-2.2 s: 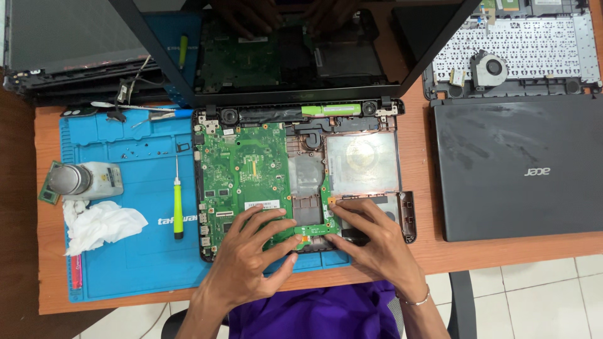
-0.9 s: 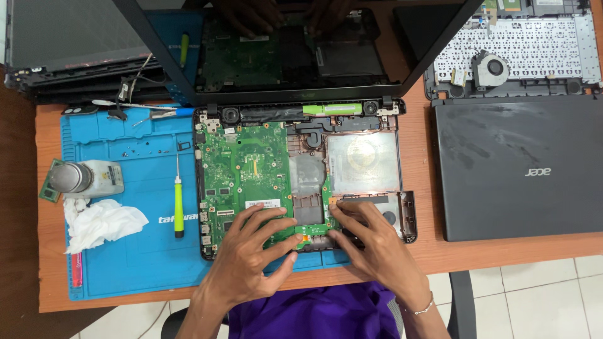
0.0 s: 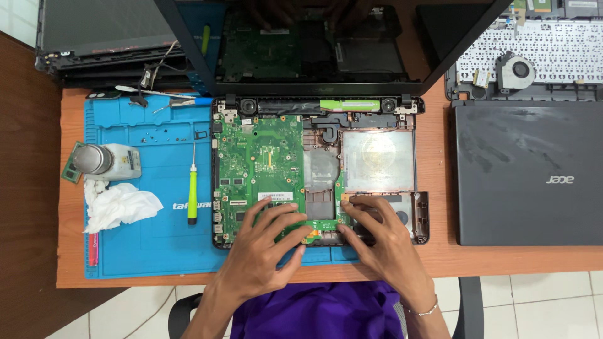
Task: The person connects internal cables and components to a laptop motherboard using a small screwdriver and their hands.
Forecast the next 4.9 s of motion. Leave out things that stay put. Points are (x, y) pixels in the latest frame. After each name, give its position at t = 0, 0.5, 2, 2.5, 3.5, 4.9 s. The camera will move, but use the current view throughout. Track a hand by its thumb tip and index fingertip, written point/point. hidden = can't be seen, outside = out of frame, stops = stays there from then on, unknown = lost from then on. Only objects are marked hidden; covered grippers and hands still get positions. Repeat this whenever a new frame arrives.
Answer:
left hand: (301, 249)/(308, 231) (308, 243)/(305, 230) (290, 245)/(292, 231) (305, 268)/(306, 238) (302, 254)/(303, 232) (288, 224)/(295, 202)
right hand: (342, 230)/(342, 206) (335, 235)/(341, 205) (312, 239)/(310, 230) (318, 251)/(318, 241) (319, 252)/(312, 234) (345, 226)/(352, 190)

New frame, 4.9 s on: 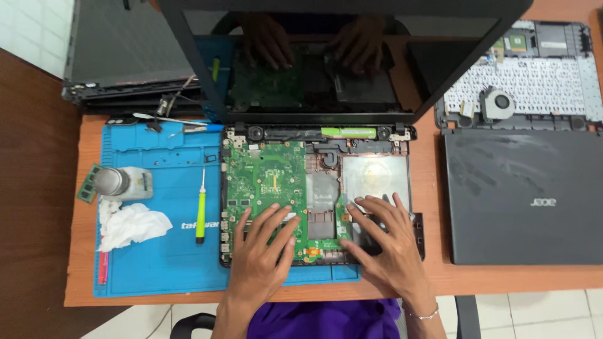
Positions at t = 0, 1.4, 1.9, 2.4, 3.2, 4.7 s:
left hand: (291, 240)/(297, 219) (204, 209)/(195, 201) (229, 198)/(223, 178) (259, 186)/(255, 157) (286, 180)/(284, 154) (367, 170)/(369, 150)
right hand: (345, 242)/(351, 207) (331, 228)/(339, 181) (323, 220)/(328, 175) (316, 216)/(321, 169) (349, 175)/(344, 152) (401, 175)/(404, 146)

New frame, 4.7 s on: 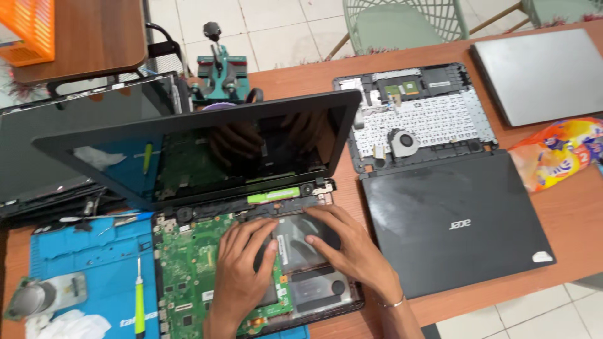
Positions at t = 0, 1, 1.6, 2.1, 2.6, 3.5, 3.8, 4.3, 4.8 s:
small Wi-Fi card with white label: (380, 152) (380, 152) (385, 150) (387, 149) (373, 185) (279, 240) (269, 235) (262, 249) (263, 245)
left hand: (275, 243)/(274, 222) (381, 177)/(379, 160) (394, 151)/(393, 133) (397, 150)/(395, 133) (384, 193)/(378, 168) (275, 259)/(263, 227) (234, 245)/(232, 230) stops
right hand: (308, 240)/(308, 210) (413, 161)/(411, 140) (414, 155)/(412, 120) (416, 153)/(416, 117) (400, 193)/(394, 163) (290, 252)/(284, 229) (273, 249)/(272, 228) (266, 263)/(262, 242) (267, 257)/(261, 234)

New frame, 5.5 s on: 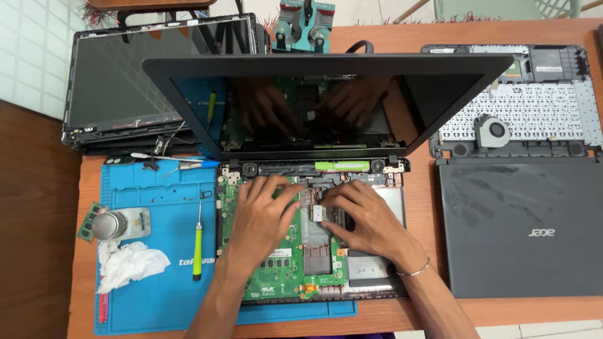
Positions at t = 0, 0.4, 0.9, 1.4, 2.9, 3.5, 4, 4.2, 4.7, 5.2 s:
small Wi-Fi card with white label: (318, 213) (326, 214) (330, 213) (321, 197) (309, 199) stops
left hand: (297, 206)/(300, 187) (306, 200)/(310, 191) (305, 202)/(308, 195) (309, 225)/(308, 219) (286, 218)/(288, 212) stops
right hand: (324, 226)/(325, 208) (332, 227)/(331, 208) (337, 224)/(337, 206) (326, 209)/(329, 191) (314, 212)/(314, 190) stops

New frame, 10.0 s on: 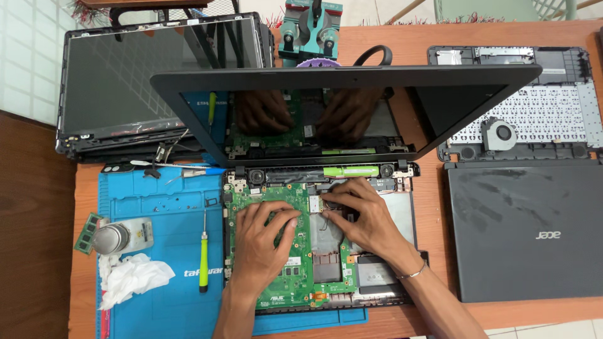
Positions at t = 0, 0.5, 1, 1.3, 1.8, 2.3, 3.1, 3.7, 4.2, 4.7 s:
green-handled screwdriver: (204, 251) (204, 251) (204, 251) (204, 251) (204, 251) (204, 251) (203, 250) (167, 249) (163, 243) (179, 254)
small Wi-Fi card with white label: (316, 203) (316, 204) (315, 205) (315, 206) (316, 205) (314, 207) (307, 208) (291, 200) stops
left hand: (294, 222)/(296, 215) (294, 223)/(296, 217) (293, 225)/(295, 217) (301, 229)/(304, 208) (306, 233)/(313, 207) (304, 236)/(307, 209) (206, 257)/(197, 261) (169, 256)/(162, 255) (162, 250)/(157, 248) (168, 265)/(170, 259)
right hand: (326, 216)/(322, 196) (325, 219)/(322, 197) (323, 218)/(322, 200) (324, 217)/(325, 199) (322, 220)/(322, 198) (328, 217)/(321, 205) (315, 218)/(315, 207) (213, 223)/(203, 207) (195, 217)/(186, 204) (206, 226)/(202, 212)

